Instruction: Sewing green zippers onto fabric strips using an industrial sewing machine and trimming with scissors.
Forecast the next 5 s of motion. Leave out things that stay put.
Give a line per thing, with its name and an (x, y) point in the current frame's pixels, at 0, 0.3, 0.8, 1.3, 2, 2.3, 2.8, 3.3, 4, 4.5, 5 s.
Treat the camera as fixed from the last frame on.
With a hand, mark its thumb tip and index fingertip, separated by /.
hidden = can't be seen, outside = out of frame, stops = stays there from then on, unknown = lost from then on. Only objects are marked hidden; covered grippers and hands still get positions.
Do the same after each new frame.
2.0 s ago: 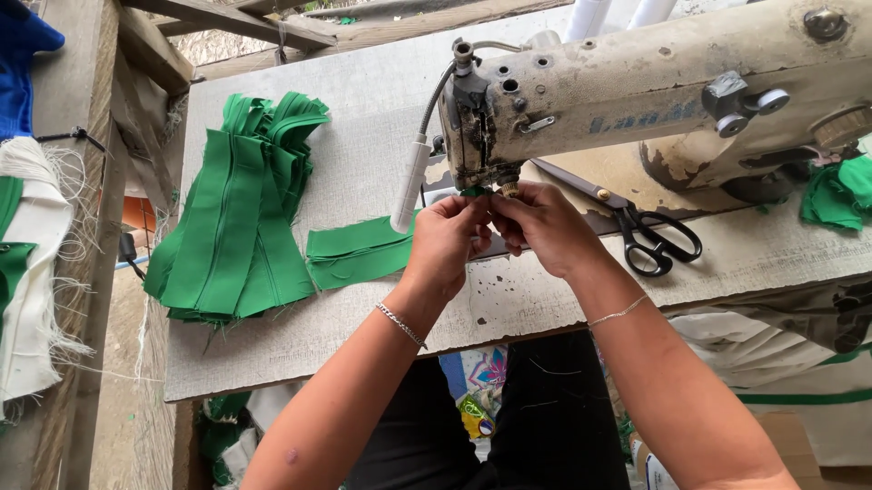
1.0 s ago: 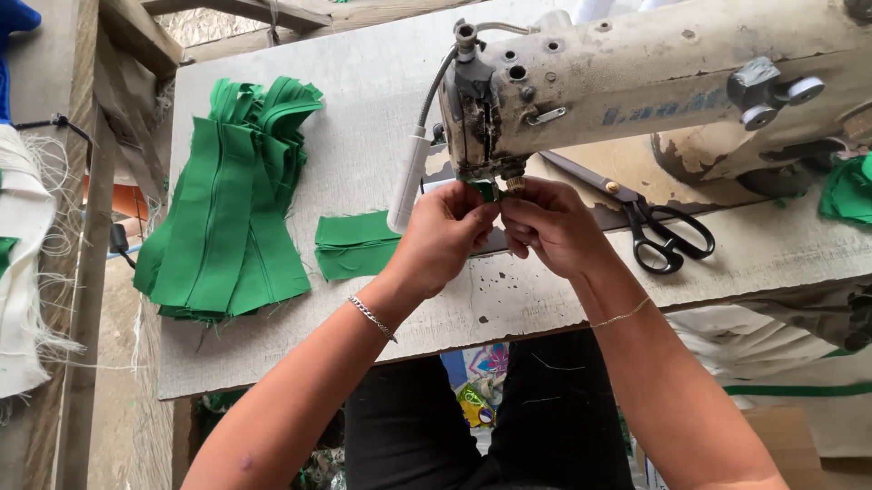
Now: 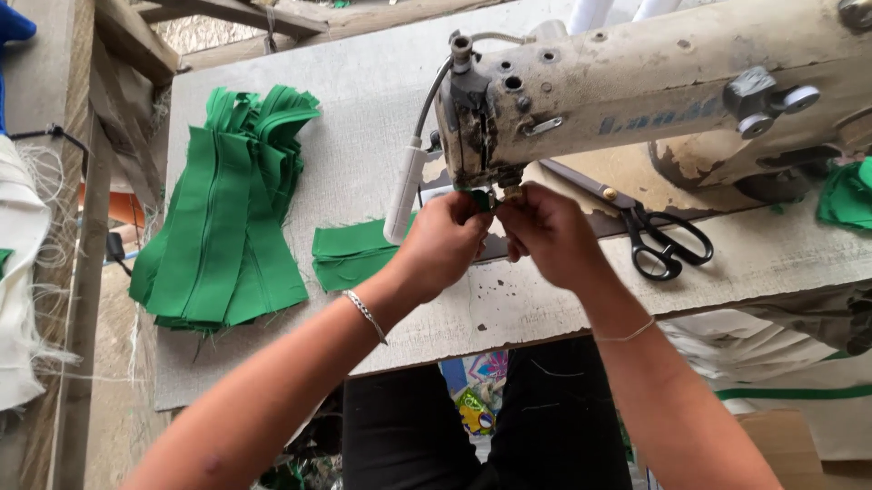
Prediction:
green fabric strip with zipper: (375, 252) (398, 249) (417, 251) (414, 275) (414, 280) (420, 277) (383, 290) (371, 300) (356, 313) (344, 326) (357, 327)
left hand: (486, 219)/(489, 224) (499, 246)/(500, 248) (509, 302)/(508, 295) (478, 362)/(444, 367) (465, 366)/(455, 366) (454, 364)/(454, 362) (391, 301)/(385, 302) (379, 307)/(360, 305) (478, 369)/(470, 323) (429, 465)/(429, 454) (383, 404)/(350, 336)
right hand: (505, 210)/(508, 224) (509, 234)/(507, 245) (512, 280)/(497, 280) (490, 360)/(480, 359) (470, 391)/(490, 417) (471, 392)/(486, 417) (474, 384)/(486, 408) (495, 355)/(504, 373) (488, 375)/(487, 323) (442, 402)/(442, 329) (488, 393)/(474, 332)

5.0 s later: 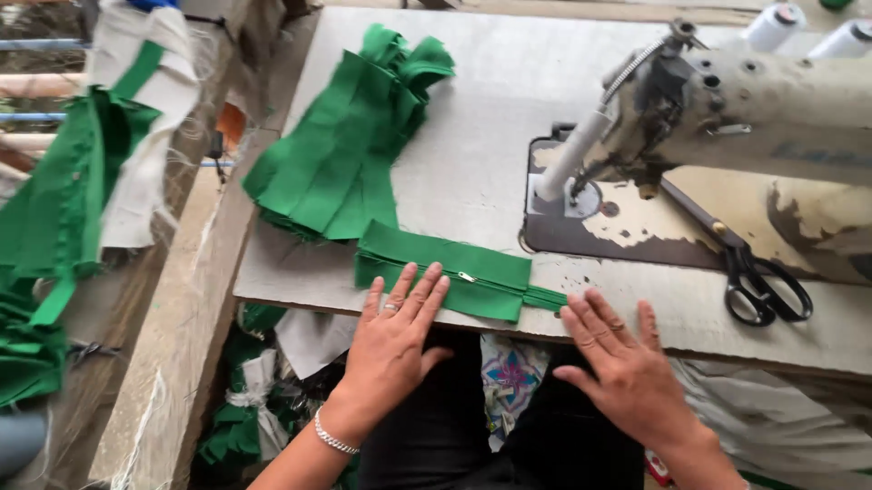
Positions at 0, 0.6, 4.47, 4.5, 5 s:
green fabric strip with zipper: (327, 143) (327, 143) (365, 183) (377, 203) (479, 386)
left hand: (447, 355)/(446, 279) (443, 336)/(448, 282) (345, 272)/(359, 268) (366, 298)/(383, 298) (420, 343)/(423, 333)
right hand: (557, 373)/(564, 311) (520, 350)/(523, 314) (487, 388)/(458, 363) (487, 388)/(458, 363) (495, 423)/(484, 407)

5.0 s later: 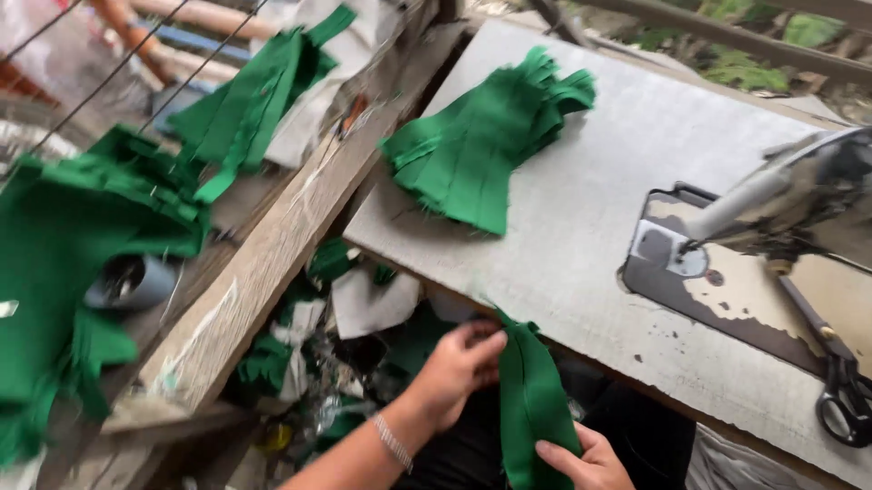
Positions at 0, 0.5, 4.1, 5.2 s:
green fabric strip with zipper: (531, 402) (521, 403) (633, 418) (675, 435)
right hand: (539, 442)/(528, 424) (543, 449)/(553, 397) (629, 405)/(615, 412) (682, 422)/(680, 425)

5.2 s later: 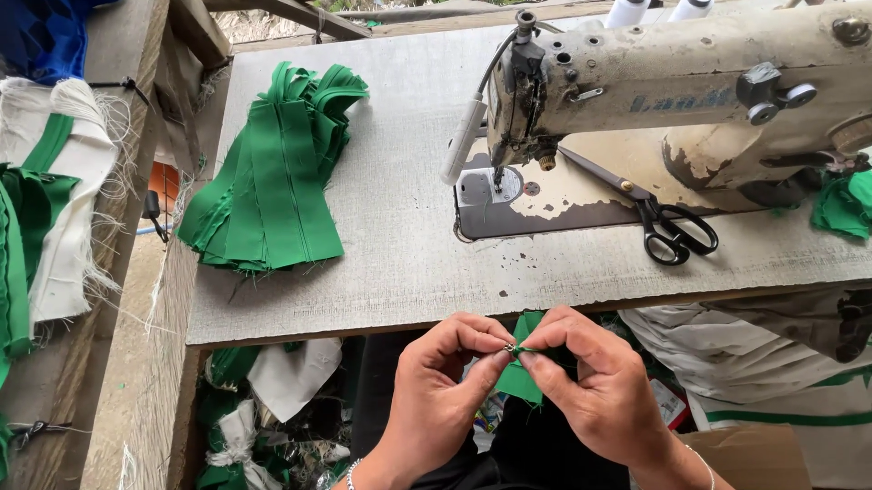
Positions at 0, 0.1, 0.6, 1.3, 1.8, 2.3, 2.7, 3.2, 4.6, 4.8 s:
green fabric strip with zipper: (525, 370) (526, 372) (532, 369) (537, 374) (525, 379) (509, 374) (443, 305) (411, 336) (422, 324) (423, 325)
small metal zipper slider: (511, 350) (511, 349) (517, 349) (520, 351) (527, 347) (513, 312) (443, 182) (439, 224) (446, 232) (445, 235)
left hand: (509, 354)/(504, 355) (510, 356)/(502, 357) (517, 356)/(506, 359) (521, 359)/(511, 360) (520, 353)/(518, 354) (513, 328)/(504, 316) (436, 199)/(435, 194) (431, 223)/(438, 216) (442, 237)/(442, 233) (441, 240)/(440, 233)
right hand: (527, 354)/(527, 358) (527, 353)/(527, 359) (532, 352)/(534, 355) (536, 356)/(542, 360) (538, 359)/(534, 361) (523, 322)/(520, 313) (459, 203)/(457, 191) (445, 234)/(441, 229) (462, 244)/(450, 245) (460, 245)/(453, 245)

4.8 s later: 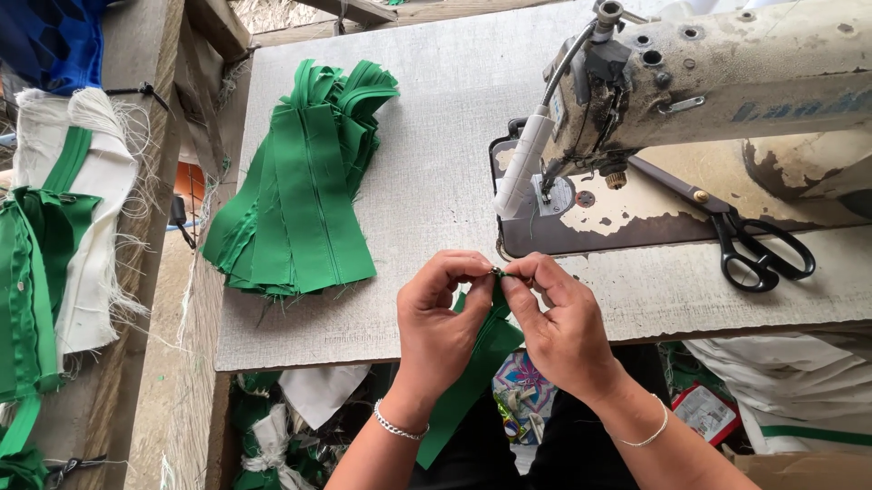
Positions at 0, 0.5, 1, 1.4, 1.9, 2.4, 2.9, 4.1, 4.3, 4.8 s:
green fabric strip with zipper: (470, 374) (472, 376) (484, 382) (494, 384) (498, 380) (502, 380) (504, 380) (494, 375) stops
small metal zipper slider: (496, 271) (497, 278) (495, 283) (502, 286) (512, 289) (517, 290) (520, 294) (508, 296) (510, 293) hidden
left hand: (490, 276)/(490, 269) (488, 281)/(493, 277) (481, 284)/(491, 287) (494, 289)/(507, 294) (508, 295)/(510, 286) (508, 297)/(515, 292) (511, 298)/(516, 293) (496, 297)/(506, 297) stops
right hand: (512, 280)/(503, 278) (510, 281)/(505, 285) (507, 284)/(502, 283) (513, 284)/(505, 289) (524, 295)/(514, 295) (529, 300)/(529, 300) (532, 298)/(528, 305) (516, 295)/(514, 303) (519, 291)/(517, 297) (516, 311)/(512, 286)

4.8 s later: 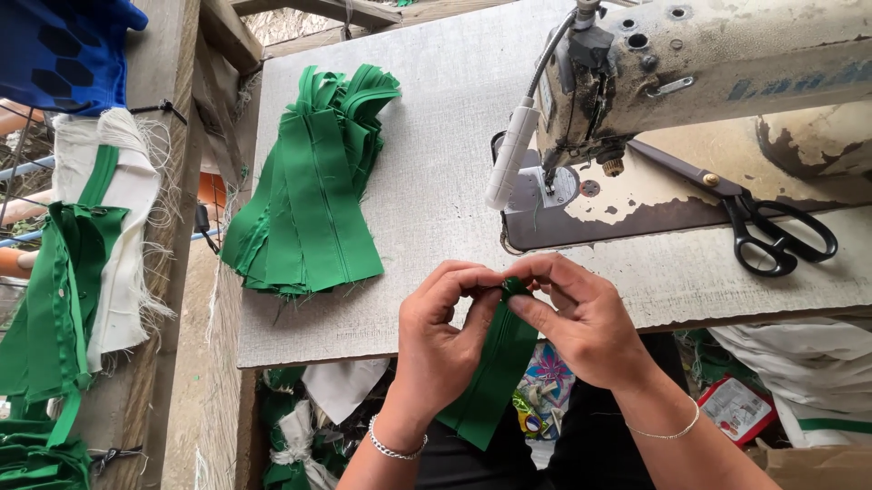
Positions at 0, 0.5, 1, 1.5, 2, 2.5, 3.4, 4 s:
green fabric strip with zipper: (495, 370) (479, 371) (495, 244) (438, 197) (437, 213) (435, 209) (438, 222) (439, 225)
small metal zipper slider: hidden hidden hidden hidden hidden (465, 325) (472, 349) (471, 362)
left hand: (495, 290)/(503, 282) (454, 298)/(442, 291) (369, 264)/(349, 269) (391, 323)/(379, 334) (454, 334)/(439, 342) (463, 338)/(448, 339) (477, 357)/(472, 343) (472, 359)/(474, 357)
right hand: (515, 302)/(511, 278) (462, 314)/(463, 280) (429, 278)/(444, 249) (454, 251)/(445, 254) (468, 354)/(466, 348) (469, 333)/(453, 321) (484, 346)/(493, 360) (483, 349)/(499, 362)

